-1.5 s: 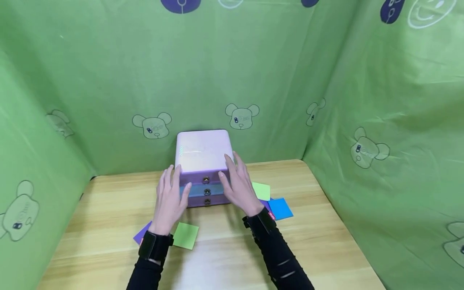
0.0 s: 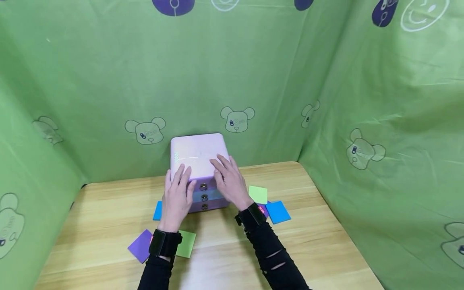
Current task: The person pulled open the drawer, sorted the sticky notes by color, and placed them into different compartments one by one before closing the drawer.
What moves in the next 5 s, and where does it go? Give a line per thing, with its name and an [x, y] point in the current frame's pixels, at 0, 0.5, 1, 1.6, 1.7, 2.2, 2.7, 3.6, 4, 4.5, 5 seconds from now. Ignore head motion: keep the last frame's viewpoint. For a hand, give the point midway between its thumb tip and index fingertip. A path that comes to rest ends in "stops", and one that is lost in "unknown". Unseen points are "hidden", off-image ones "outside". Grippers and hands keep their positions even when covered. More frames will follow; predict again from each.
left hand: [204, 173] [205, 174] [206, 175] [208, 176] [209, 176] [211, 177] [214, 177] [206, 176] [202, 170] [199, 164] [200, 163]
right hand: [226, 164] [227, 164] [227, 163] [229, 161] [229, 161] [230, 161] [231, 161] [231, 161] [235, 163] [234, 185] [224, 196]

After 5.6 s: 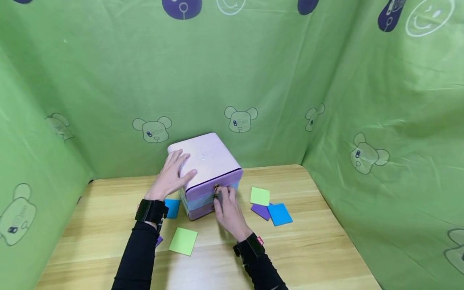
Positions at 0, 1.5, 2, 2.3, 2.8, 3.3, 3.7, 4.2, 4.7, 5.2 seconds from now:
purple drawer with metal pull: [215, 184] [217, 191] [218, 193] stops
right hand: [228, 196] [233, 209] [235, 213] [236, 215] [236, 217] [241, 216] [264, 207] [279, 201] [286, 204] [288, 209]

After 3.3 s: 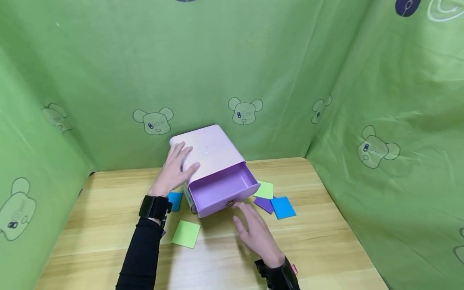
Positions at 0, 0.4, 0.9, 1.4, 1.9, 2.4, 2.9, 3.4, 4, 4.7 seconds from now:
blue sticky note pad: [283, 208] [283, 208] [283, 208] [281, 206] [280, 205] [280, 206] [280, 206] [280, 209] [281, 197] [280, 180]
right hand: [245, 211] [269, 202] [284, 195] [291, 199] [292, 204] [292, 205] [294, 205] [296, 202] [298, 190] [300, 174]

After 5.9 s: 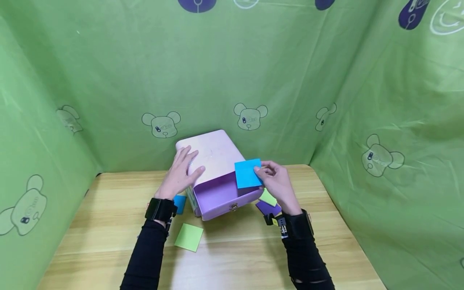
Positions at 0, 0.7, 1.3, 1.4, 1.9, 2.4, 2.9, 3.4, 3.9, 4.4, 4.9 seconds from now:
blue sticky note pad: [249, 173] [238, 180] [235, 184] [234, 184] [232, 186] [231, 187] [230, 188] [229, 190] [226, 191] [222, 193] [221, 195]
right hand: [267, 167] [256, 171] [252, 175] [251, 175] [248, 177] [246, 179] [245, 181] [244, 182] stops

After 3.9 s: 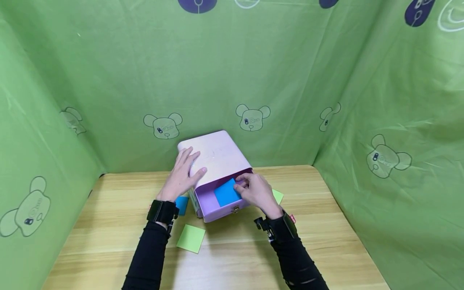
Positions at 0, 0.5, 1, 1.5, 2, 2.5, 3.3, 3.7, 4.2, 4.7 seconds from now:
right hand: [246, 183] [245, 184] [243, 185] [240, 185] [245, 173] [246, 171] [254, 171] stops

